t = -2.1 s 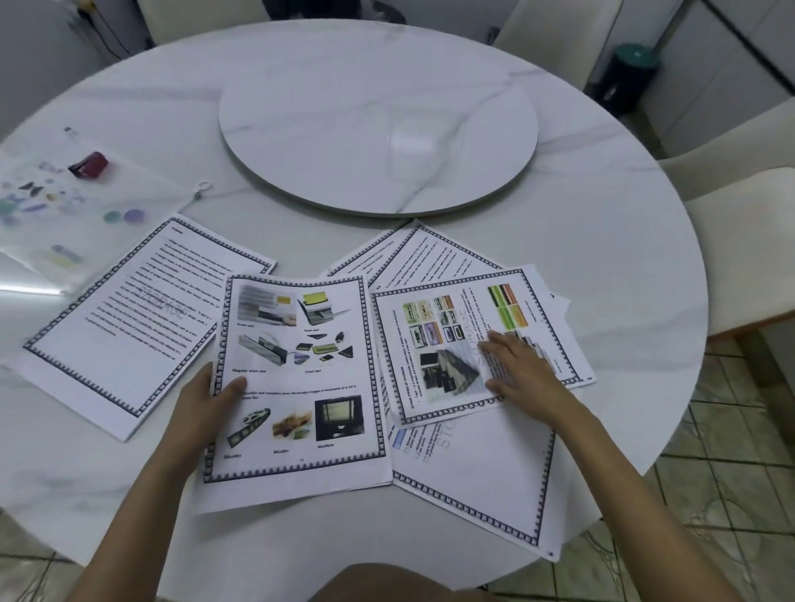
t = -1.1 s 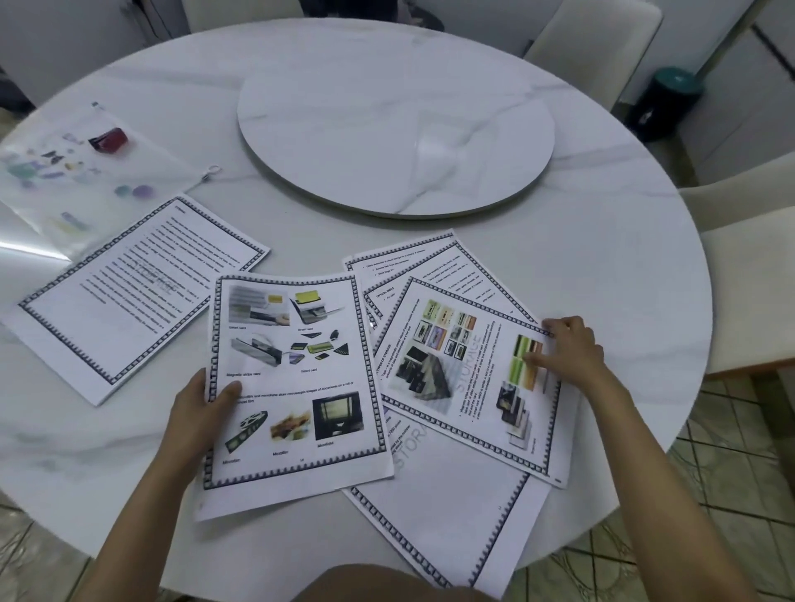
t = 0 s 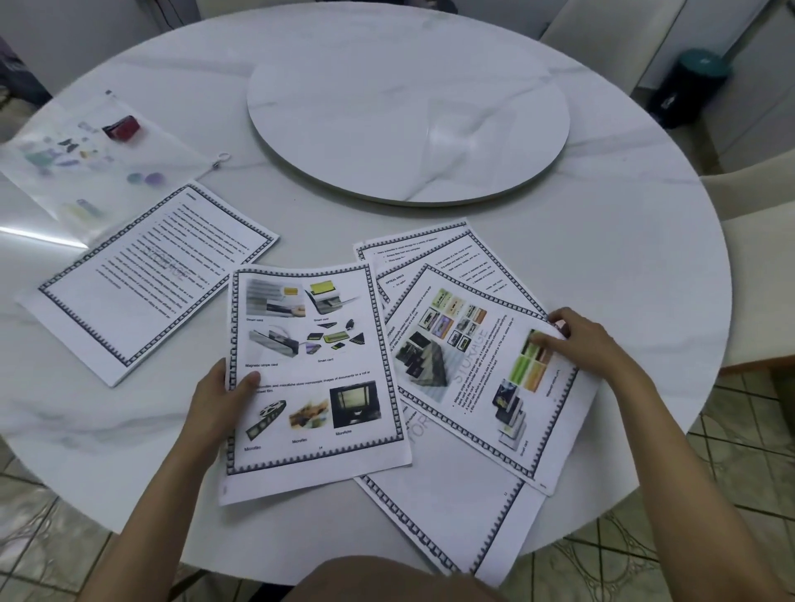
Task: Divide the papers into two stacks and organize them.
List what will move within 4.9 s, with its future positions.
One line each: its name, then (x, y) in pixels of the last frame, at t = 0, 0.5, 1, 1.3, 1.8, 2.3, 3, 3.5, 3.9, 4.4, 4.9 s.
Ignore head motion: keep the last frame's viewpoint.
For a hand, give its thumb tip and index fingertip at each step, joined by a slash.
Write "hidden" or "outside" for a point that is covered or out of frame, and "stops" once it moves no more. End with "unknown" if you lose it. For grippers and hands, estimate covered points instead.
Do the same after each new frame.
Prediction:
stack of printed papers with illustrated pages: (313, 376) (314, 379) (311, 375) (305, 374) (293, 379) (293, 380) (303, 387) (307, 394) (309, 392) (296, 394) (288, 416)
sheet with colorful tape and card pictures: (484, 370) (492, 394) (521, 305) (444, 307) (310, 379) (298, 381) (305, 383) (309, 392) (308, 386) (296, 389) (263, 419)
sheet with blue table: (450, 472) (450, 472) (450, 472) (450, 472) (450, 472) (450, 472) (439, 440) (440, 442) (489, 429) (489, 331) (322, 378)
left hand: (254, 372)/(255, 362) (255, 375)/(257, 363) (251, 368)/(256, 357) (250, 365)/(254, 355) (239, 352)/(250, 353) (235, 357)/(241, 344) (240, 360)/(243, 350) (242, 369)/(243, 358) (238, 374)/(242, 364) (220, 374)/(229, 358) (221, 389)/(233, 376)
right hand: (527, 335)/(543, 327) (531, 338)/(526, 342) (600, 300)/(594, 293) (526, 313)/(517, 310) (385, 362)/(385, 357) (412, 366)/(415, 355) (487, 406)/(501, 377) (495, 397)/(501, 397) (563, 379)/(558, 383) (596, 335)/(592, 325) (416, 365)/(414, 362)

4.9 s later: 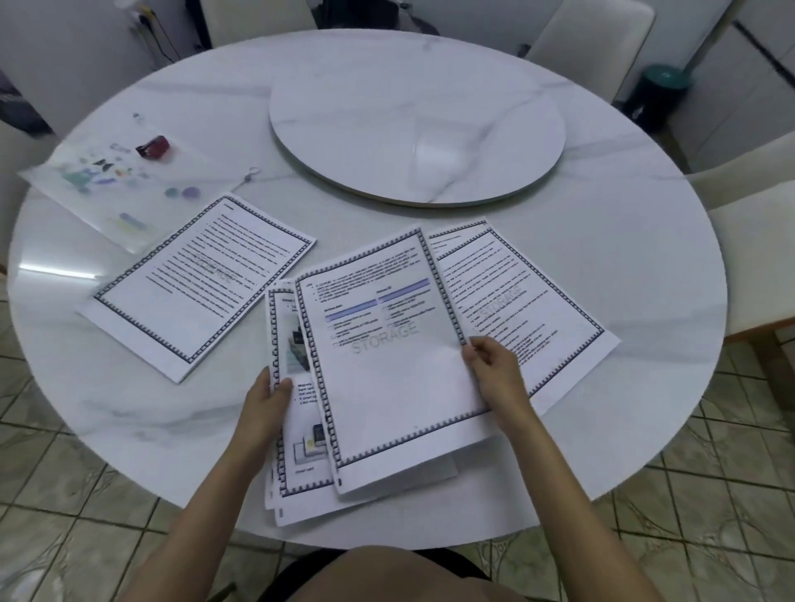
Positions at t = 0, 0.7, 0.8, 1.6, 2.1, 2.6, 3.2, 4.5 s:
stack of printed papers with illustrated pages: (348, 400) (349, 388) (345, 383) (329, 387) (328, 386) (331, 381) stops
sheet with blue table: (390, 355) (343, 377) (339, 372) (326, 378) (327, 377) (333, 371) (335, 371) (340, 370)
sheet with long bulleted text: (512, 317) (512, 317) (512, 317) (483, 333) (479, 331) (471, 334) (573, 290) (593, 300)
left hand: (286, 376)/(295, 365) (284, 372)/(289, 353) (279, 369)/(284, 349) (261, 374)/(266, 359) (258, 374)/(263, 361) (263, 369)/(266, 355) (264, 373)/(264, 360) (269, 379)/(268, 368)
right hand: (463, 345)/(460, 343) (455, 357)/(453, 341) (479, 352)/(480, 335) (505, 356)/(518, 337) (519, 356)/(559, 334) (540, 329)/(537, 331) (650, 308)/(648, 307) (481, 328)/(520, 302)

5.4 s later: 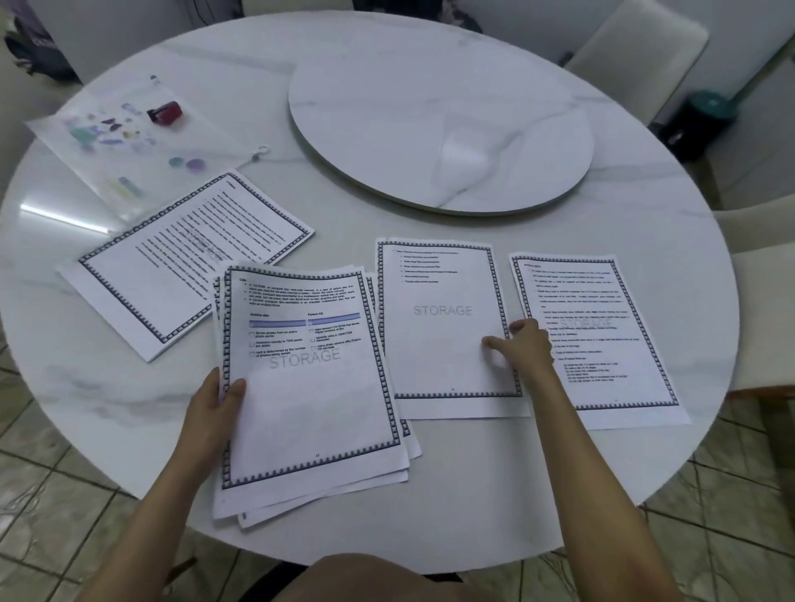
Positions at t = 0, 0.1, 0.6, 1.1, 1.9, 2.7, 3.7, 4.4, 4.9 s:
stack of printed papers with illustrated pages: (311, 389) (310, 389) (299, 378) (314, 376) (320, 372) (317, 375) (315, 385) (319, 387) (320, 390)
sheet with blue table: (308, 380) (308, 380) (298, 370) (312, 367) (318, 365) (315, 369) (312, 377) hidden hidden
sheet with long bulleted text: (594, 335) (594, 335) (594, 335) (599, 338) (542, 306) (524, 294) (457, 279) (318, 366) (319, 370)
left hand: (240, 375)/(244, 361) (240, 373)/(243, 360) (232, 361)/(236, 351) (250, 359)/(251, 347) (252, 357)/(259, 347) (249, 358)/(258, 352) (249, 369)/(257, 358) stops
right hand: (481, 338)/(513, 327) (484, 336)/(507, 327) (592, 350)/(623, 343) (620, 369)/(676, 370) (568, 336)/(619, 343) (580, 327)/(590, 323) (489, 326)/(477, 333) (395, 374)/(387, 374) (465, 359)/(526, 355)

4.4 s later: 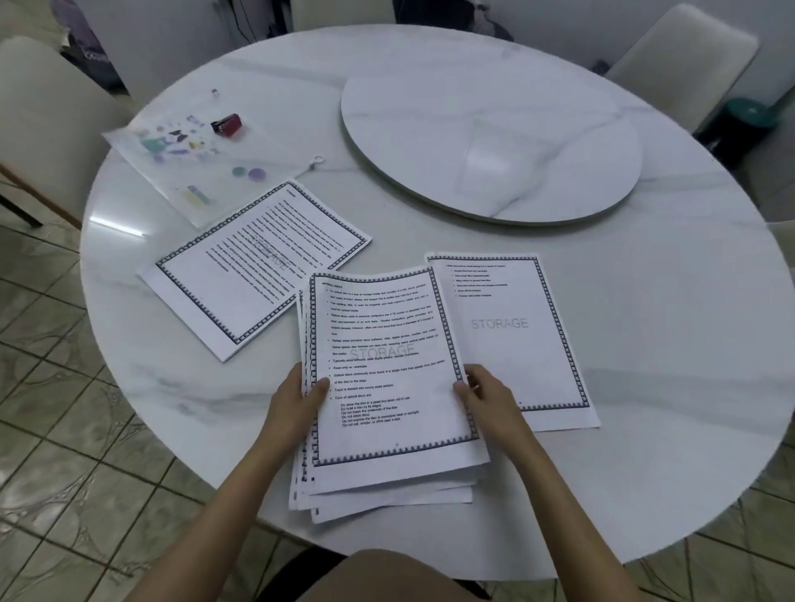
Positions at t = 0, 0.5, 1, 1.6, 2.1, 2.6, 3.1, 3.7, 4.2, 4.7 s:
stack of printed papers with illustrated pages: (385, 391) (386, 394) (385, 394) (385, 393) (381, 387) (376, 392) (381, 387) (382, 376) (450, 277) (447, 312)
sheet with long bulleted text: (388, 371) (386, 374) (385, 373) (386, 374) (382, 369) (332, 381) hidden hidden hidden hidden
mostly blank sheet with short list: (507, 338) (507, 338) (516, 338) (517, 338) (552, 294) (425, 347) (382, 376) (384, 372) (452, 291) (449, 319)
left hand: (326, 374)/(323, 359) (324, 376)/(323, 359) (324, 377)/(321, 362) (325, 377)/(323, 361) (320, 373)/(321, 356) (313, 360)/(323, 360) (327, 375)/(323, 361) (333, 366)/(334, 343) (372, 304)/(361, 274) (377, 300)/(361, 292)
right hand: (458, 381)/(450, 380) (522, 368)/(584, 366) (540, 369)/(600, 369) (563, 363)/(588, 347) (634, 312)/(624, 307) (497, 352)/(492, 357) (456, 392)/(447, 397) (455, 382)/(466, 362) (518, 308)/(513, 296) (529, 313)/(523, 311)

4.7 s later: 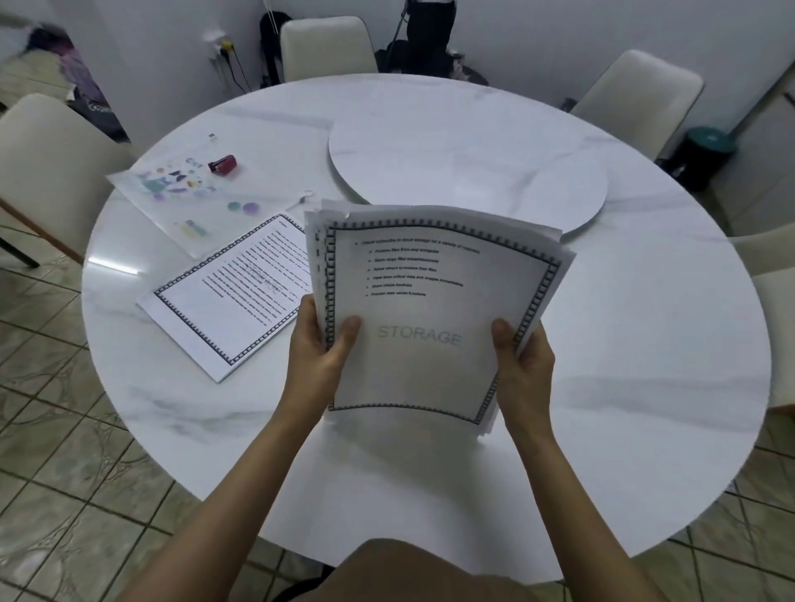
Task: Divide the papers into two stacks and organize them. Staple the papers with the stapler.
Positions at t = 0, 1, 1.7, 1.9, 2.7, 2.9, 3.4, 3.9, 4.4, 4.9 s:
stack of printed papers with illustrated pages: (425, 320) (424, 396) (427, 407) (425, 406) (425, 398) stops
mostly blank sheet with short list: (425, 325) (424, 396) (427, 407) (425, 406) (425, 398) stops
stack of papers with dense text: (244, 290) (244, 290) (244, 290) (244, 290) (244, 290) (244, 290) (241, 288) (246, 296) (246, 283) (262, 241)
left hand: (360, 312)/(345, 305) (364, 376)/(359, 366) (344, 386)/(348, 375) (327, 383)/(333, 371) (171, 292)/(167, 275) (169, 280)/(166, 267) (178, 276)/(173, 281) (181, 276)/(191, 283) (168, 276)/(182, 275) (175, 264)/(189, 261)
right hand: (499, 318)/(493, 317) (480, 374)/(476, 375) (482, 388)/(497, 365) (471, 374)/(482, 350) (280, 329)/(299, 317) (270, 328)/(294, 322) (279, 314)/(274, 312) (287, 317)/(284, 317) (293, 316)/(291, 319) (292, 265)/(289, 259)

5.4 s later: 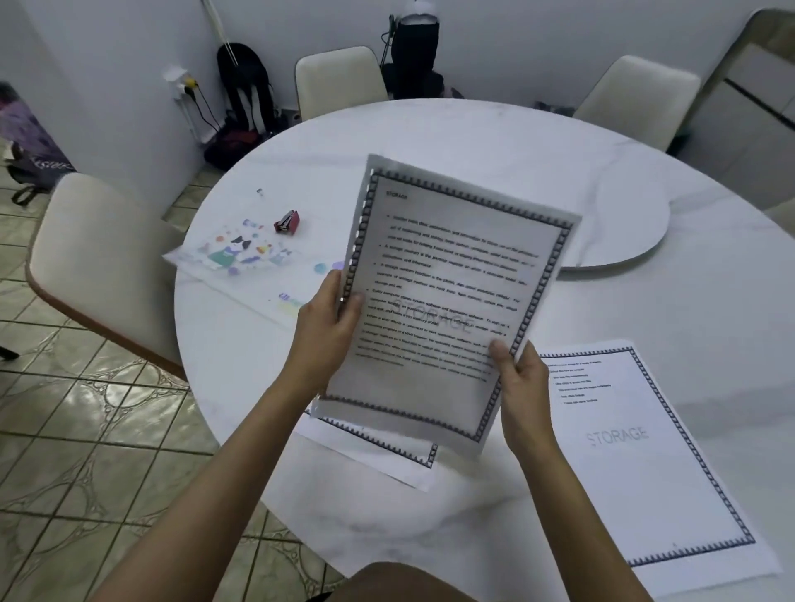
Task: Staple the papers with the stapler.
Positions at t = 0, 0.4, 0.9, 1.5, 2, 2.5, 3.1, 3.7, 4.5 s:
stack of papers with dense text: (437, 304) (386, 406) (375, 405) (378, 414) (407, 359) (441, 299) (449, 301) (445, 301) (443, 307)
left hand: (357, 289)/(361, 284) (346, 363)/(332, 347) (333, 364)/(318, 342) (321, 365)/(320, 366) (335, 325)/(344, 317) (365, 304)/(359, 290) (381, 315)/(373, 292) (368, 294)/(369, 288) (367, 337)/(374, 325)
right hand: (493, 334)/(486, 328) (442, 397)/(436, 389) (444, 391)/(445, 382) (438, 383)/(428, 377) (478, 333)/(469, 337) (511, 308)/(512, 298) (513, 313)/(504, 320) (522, 315)/(522, 341) (508, 335)/(500, 342)

